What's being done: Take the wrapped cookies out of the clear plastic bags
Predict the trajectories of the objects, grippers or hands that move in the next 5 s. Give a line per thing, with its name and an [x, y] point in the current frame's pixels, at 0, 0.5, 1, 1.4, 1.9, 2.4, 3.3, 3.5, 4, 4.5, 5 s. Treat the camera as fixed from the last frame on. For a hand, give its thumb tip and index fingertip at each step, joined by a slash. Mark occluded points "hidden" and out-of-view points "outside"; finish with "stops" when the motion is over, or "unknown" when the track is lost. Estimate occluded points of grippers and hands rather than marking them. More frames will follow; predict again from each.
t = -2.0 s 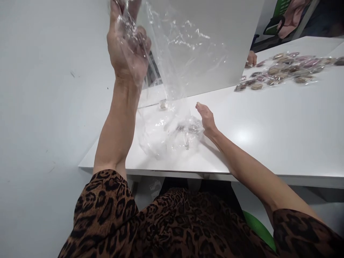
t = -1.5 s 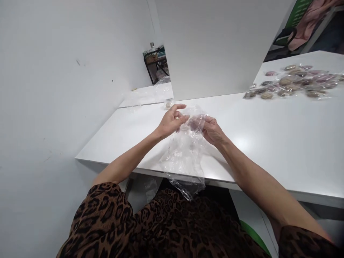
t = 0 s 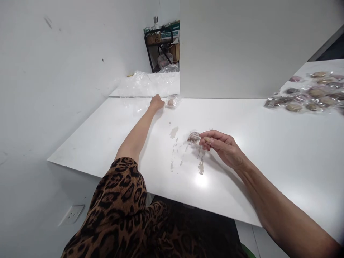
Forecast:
clear plastic bag: [171, 102] [175, 99] [179, 105] [200, 133] [213, 139] [206, 143] [191, 179] [190, 179] [197, 196] hidden hidden
left hand: [166, 101]/[159, 92] [179, 101]/[173, 96] [175, 104]/[171, 99] [187, 126]/[191, 118] [195, 126]/[203, 123] [194, 132]/[191, 118] [203, 140]/[195, 130] [202, 142]/[197, 137] [186, 121]/[185, 124] [192, 94]/[196, 100] [186, 33]/[203, 41]
right hand: [206, 138]/[200, 137] [204, 139]/[199, 138] [207, 136]/[202, 135] [211, 135]/[206, 127] [246, 119]/[243, 123] [215, 139]/[210, 130] [207, 138]/[211, 141] [205, 140]/[208, 143] [212, 131]/[209, 129] [207, 137]/[210, 127] [226, 122]/[217, 128]

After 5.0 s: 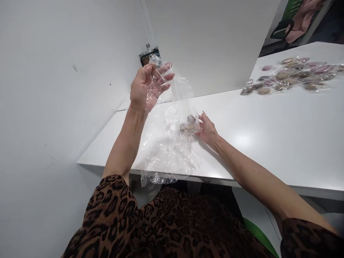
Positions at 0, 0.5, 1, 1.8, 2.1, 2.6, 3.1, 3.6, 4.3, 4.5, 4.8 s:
clear plastic bag: [167, 125] [166, 113] [158, 88] [171, 135] [177, 152] [168, 119] [133, 94] [135, 101] stops
clear plastic bag: hidden hidden [166, 104] [166, 104] [166, 104] [166, 104] [166, 104] [167, 103] [184, 120] [189, 120] [188, 122]
wrapped dark chocolate cookie: [191, 119] [185, 121] [228, 120] stops
left hand: [150, 66]/[158, 68] [152, 48]/[158, 52] [113, 16]/[116, 12] [138, 72]/[153, 64] [172, 117]/[170, 113] [169, 106]/[166, 111] [149, 92]/[145, 92] [169, 106]/[168, 102] [177, 115]/[185, 114] [185, 120]/[186, 116] [184, 124]/[183, 116]
right hand: [203, 111]/[198, 117] [187, 129]/[190, 126] [190, 125]/[191, 123] [188, 122]/[189, 118] [193, 115]/[196, 112] [197, 112]/[194, 107] [196, 113]/[192, 112] [192, 115]/[189, 114] [190, 117]/[194, 117] [193, 115]/[201, 116] [202, 110]/[209, 108]

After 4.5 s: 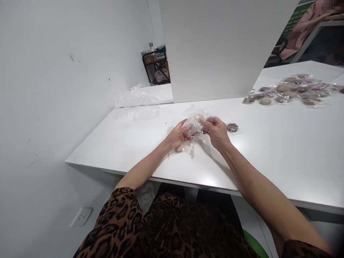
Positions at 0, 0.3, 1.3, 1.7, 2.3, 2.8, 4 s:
clear plastic bag: [195, 125] [194, 126] [190, 124] [182, 124] [182, 125] [187, 129] [191, 128]
left hand: [191, 124]/[190, 119] [189, 128]/[187, 119] [183, 123]/[180, 118] [174, 117]/[174, 119] [170, 119]/[172, 122] [180, 121]/[180, 125] [172, 119]/[179, 122]
right hand: [200, 119]/[207, 121] [209, 115]/[215, 113] [201, 122]/[205, 120] [196, 129]/[194, 117] [206, 116]/[207, 121] [201, 120]/[201, 123] [200, 119]/[202, 119]

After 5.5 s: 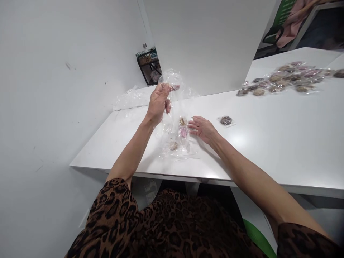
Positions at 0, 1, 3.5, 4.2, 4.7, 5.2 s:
clear plastic bag: [176, 115] [180, 95] [129, 103] stops
wrapped dark chocolate cookie: [226, 120] [226, 120] [226, 120] [205, 122] [189, 123] hidden
wrapped pink cookie: [183, 133] [185, 146] stops
wrapped light brown cookie: [182, 121] [191, 121] [182, 128] stops
left hand: [168, 79]/[169, 85] [160, 34]/[164, 54] [179, 123]/[179, 120] [184, 129]/[182, 125] stops
right hand: [191, 120]/[194, 118] [200, 118]/[204, 115] [222, 122]/[230, 119] unknown

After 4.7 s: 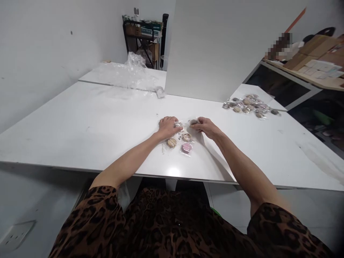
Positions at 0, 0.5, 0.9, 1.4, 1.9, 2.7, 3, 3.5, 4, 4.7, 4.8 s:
wrapped chocolate-drizzled cookie: [186, 137] [186, 137] [186, 137] [187, 136] [190, 137] [220, 132] [251, 101] hidden hidden hidden hidden
wrapped golden cookie: [171, 143] [171, 143] [171, 143] [171, 143] [171, 143] [171, 143] [171, 143] [171, 143] [171, 143] [172, 130] [180, 126]
wrapped pink cookie: [187, 148] [187, 148] [187, 148] [187, 148] [187, 148] [187, 148] [187, 148] [187, 148] [183, 150] [173, 129] [178, 124]
wrapped light brown cookie: [178, 125] [178, 124] [179, 123] [172, 115] [175, 116] [218, 129] [251, 99] hidden hidden hidden hidden
left hand: [182, 128]/[178, 123] [182, 126]/[179, 122] [182, 126]/[178, 121] [175, 118]/[171, 114] [177, 117]/[174, 113] [179, 113]/[179, 116] [179, 112]/[179, 115] [179, 114]/[179, 117] [177, 114]/[176, 117] [164, 108]/[165, 111] [164, 107]/[165, 111]

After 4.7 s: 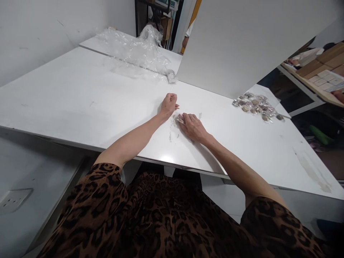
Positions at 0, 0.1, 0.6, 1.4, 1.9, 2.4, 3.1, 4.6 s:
clear plastic bag: [171, 77] [171, 77] [171, 77] [171, 77] [170, 77] [174, 79] [206, 119] [199, 118]
wrapped golden cookie: [181, 119] [189, 115] [228, 126] hidden hidden hidden hidden hidden
wrapped pink cookie: [182, 118] [188, 113] [227, 124] hidden hidden hidden hidden hidden
left hand: [176, 94]/[176, 97] [176, 93]/[176, 97] [175, 96]/[176, 97] [178, 99]/[178, 98] [175, 86]/[174, 80] [174, 74]/[174, 78] [210, 133]/[207, 111] [205, 101]/[197, 108]
right hand: [180, 122]/[179, 118] [187, 118]/[187, 115] [226, 125]/[227, 128] [213, 122]/[211, 121] [191, 125]/[186, 126] [198, 119]/[194, 119] [222, 108]/[221, 116] [221, 106]/[213, 114]

